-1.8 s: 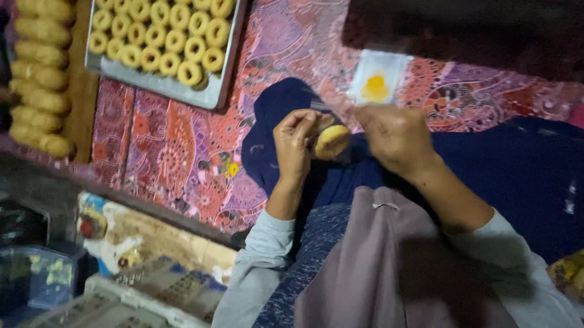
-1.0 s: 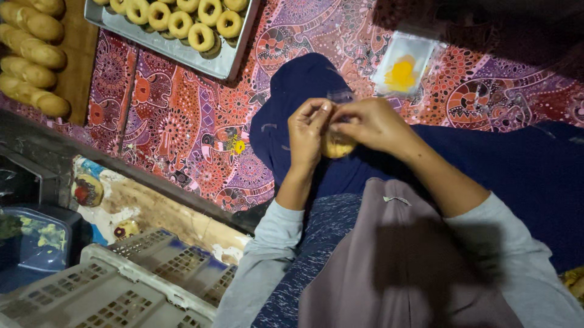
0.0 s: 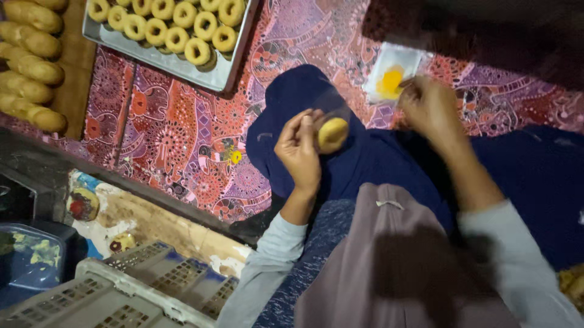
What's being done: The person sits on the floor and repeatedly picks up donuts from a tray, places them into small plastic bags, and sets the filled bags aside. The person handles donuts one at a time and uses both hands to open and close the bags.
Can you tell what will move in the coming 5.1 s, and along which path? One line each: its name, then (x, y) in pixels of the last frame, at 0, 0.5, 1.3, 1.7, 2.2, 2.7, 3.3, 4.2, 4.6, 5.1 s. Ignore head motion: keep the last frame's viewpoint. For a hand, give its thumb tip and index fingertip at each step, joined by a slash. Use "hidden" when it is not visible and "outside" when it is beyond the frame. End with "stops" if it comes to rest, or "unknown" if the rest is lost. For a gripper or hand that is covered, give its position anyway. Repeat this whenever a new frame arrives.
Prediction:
donut in clear plastic bag: (332, 134) (333, 131) (345, 125) (370, 108) (452, 61) stops
left hand: (308, 114)/(313, 106) (300, 113)/(313, 108) (339, 117)/(322, 95) (375, 99)/(374, 75) (395, 33)/(399, 17) (405, 29)/(408, 21) (407, 33)/(408, 24) (409, 29)/(410, 18) (409, 30)/(409, 20) (403, 31)/(405, 22)
right hand: (385, 96)/(382, 81) (348, 110)/(336, 111) (371, 112)/(373, 121) (393, 99)/(414, 68) (507, 75)/(547, 51) (579, 265)/outside outside outside outside outside

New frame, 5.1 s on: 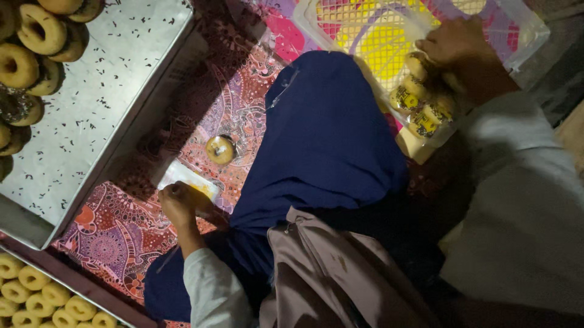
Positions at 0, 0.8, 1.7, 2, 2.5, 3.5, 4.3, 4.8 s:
left hand: (181, 186)/(175, 184) (180, 187)/(173, 183) (178, 188)/(175, 185) (179, 188)/(175, 186) (183, 186)/(177, 188) (189, 202)/(180, 194) (141, 265)/(116, 263) (98, 256)/(90, 258)
right hand: (421, 44)/(434, 44) (417, 88)/(412, 78) (474, 76)/(474, 80) (452, 98)/(455, 99) (472, 69)/(482, 57) (207, 166)/(196, 157) (153, 245)/(126, 249) (63, 222)/(60, 212)

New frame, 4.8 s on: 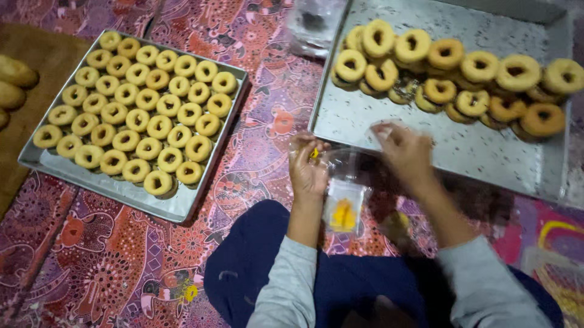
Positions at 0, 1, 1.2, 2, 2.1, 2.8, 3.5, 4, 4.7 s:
chocolate sprinkle donut: hidden (331, 173) (342, 170) (305, 253) (320, 272) (308, 284) (301, 252) (374, 206) (402, 223)
clear plastic bag with yellow logo: (321, 157) (325, 167) (335, 162) (305, 251) (320, 268) (307, 279) (301, 251) (374, 208) (402, 223)
left hand: (313, 143)/(303, 133) (290, 154)/(304, 135) (327, 164)/(336, 146) (327, 256)/(325, 248) (308, 257)/(310, 251) (292, 269)/(293, 261) (281, 260)/(285, 262) (356, 206)/(351, 204) (339, 192)/(342, 188)
right hand: (379, 127)/(380, 120) (332, 191)/(346, 161) (340, 186)/(353, 158) (335, 245)/(330, 228) (328, 258)/(326, 247) (320, 242)/(314, 225) (326, 243)/(323, 243) (381, 200)/(381, 193) (364, 179)/(375, 168)

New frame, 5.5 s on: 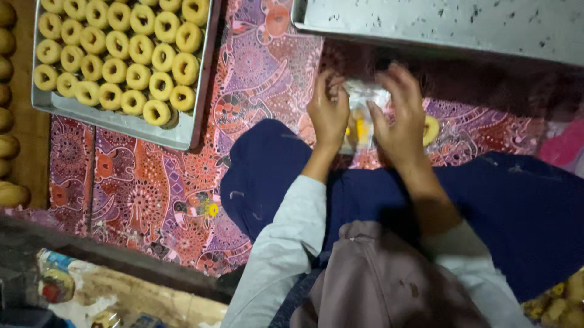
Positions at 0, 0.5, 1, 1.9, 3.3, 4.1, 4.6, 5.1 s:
chocolate sprinkle donut: hidden hidden hidden (306, 65) (289, 166) (315, 149) (409, 109) (433, 112)
clear plastic bag with yellow logo: (360, 105) (328, 78) (289, 86) (303, 60) (287, 161) (315, 149) (407, 111) (431, 114)
left hand: (343, 87)/(337, 69) (304, 64)/(295, 53) (266, 79)/(274, 75) (300, 73)/(309, 49) (270, 170)/(271, 160) (297, 154)/(296, 155) (401, 105)/(384, 96) (395, 87)/(400, 85)
right hand: (373, 104)/(377, 85) (338, 91)/(334, 75) outside (311, 84)/(317, 45) (299, 170)/(292, 148) (335, 145)/(339, 136) (408, 101)/(442, 82) (443, 114)/(451, 97)

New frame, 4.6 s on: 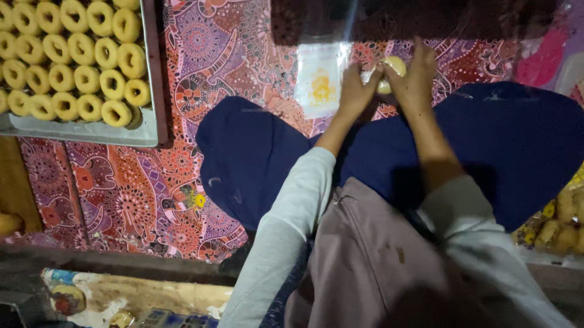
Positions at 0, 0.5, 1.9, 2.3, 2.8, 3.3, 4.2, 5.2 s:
chocolate sprinkle donut: (390, 71) (413, 69) hidden hidden hidden hidden hidden hidden
clear plastic bag with yellow logo: (388, 73) (411, 71) hidden hidden hidden hidden hidden hidden
chocolate sprinkle donut: hidden hidden hidden hidden outside outside (100, 188) (132, 186)
clear plastic bag with yellow logo: hidden hidden (393, 73) hidden (168, 14) (114, 10) (99, 187) (131, 183)
left hand: (380, 68)/(362, 62) (370, 51)/(376, 48) (328, 65)/(319, 41) (327, 56)/(285, 31) (221, 47)/(235, 36) (227, 34)/(233, 15) (253, 127)/(250, 119) (238, 118)/(245, 114)
right hand: (386, 62)/(418, 36) (423, 68)/(430, 49) (360, 72)/(359, 44) (339, 53)/(329, 12) outside (296, 54)/(303, 9) (268, 121)/(271, 110) (258, 134)/(251, 129)

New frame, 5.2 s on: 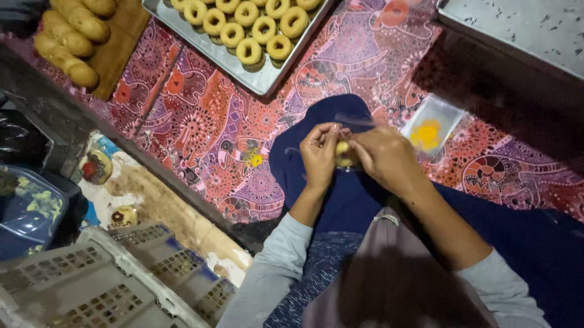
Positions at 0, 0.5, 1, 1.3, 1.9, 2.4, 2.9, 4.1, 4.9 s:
chocolate sprinkle donut: (344, 151) (316, 200) (351, 176) (385, 157) (501, 131) (560, 166) stops
clear plastic bag with yellow logo: (345, 148) (317, 195) (350, 173) (385, 157) (501, 131) (560, 166) stops
chocolate sprinkle donut: hidden hidden hidden hidden hidden hidden hidden (407, 90) (360, 154)
clear plastic bag with yellow logo: hidden hidden hidden hidden hidden (481, 136) (463, 109) (396, 84) (362, 149)
left hand: (335, 127)/(340, 128) (378, 138)/(384, 132) (376, 130)/(385, 128) (385, 147)/(387, 148) (449, 138)/(446, 131) (477, 140)/(482, 128) (461, 116)/(467, 107) (366, 78)/(385, 59) (349, 133)/(352, 132)
right hand: (355, 151)/(352, 144) (414, 127)/(421, 102) (416, 139)/(406, 141) (435, 140)/(436, 141) (475, 130)/(482, 125) (489, 135)/(501, 131) (467, 121)/(472, 104) (404, 105)/(425, 68) (368, 150)/(371, 144)

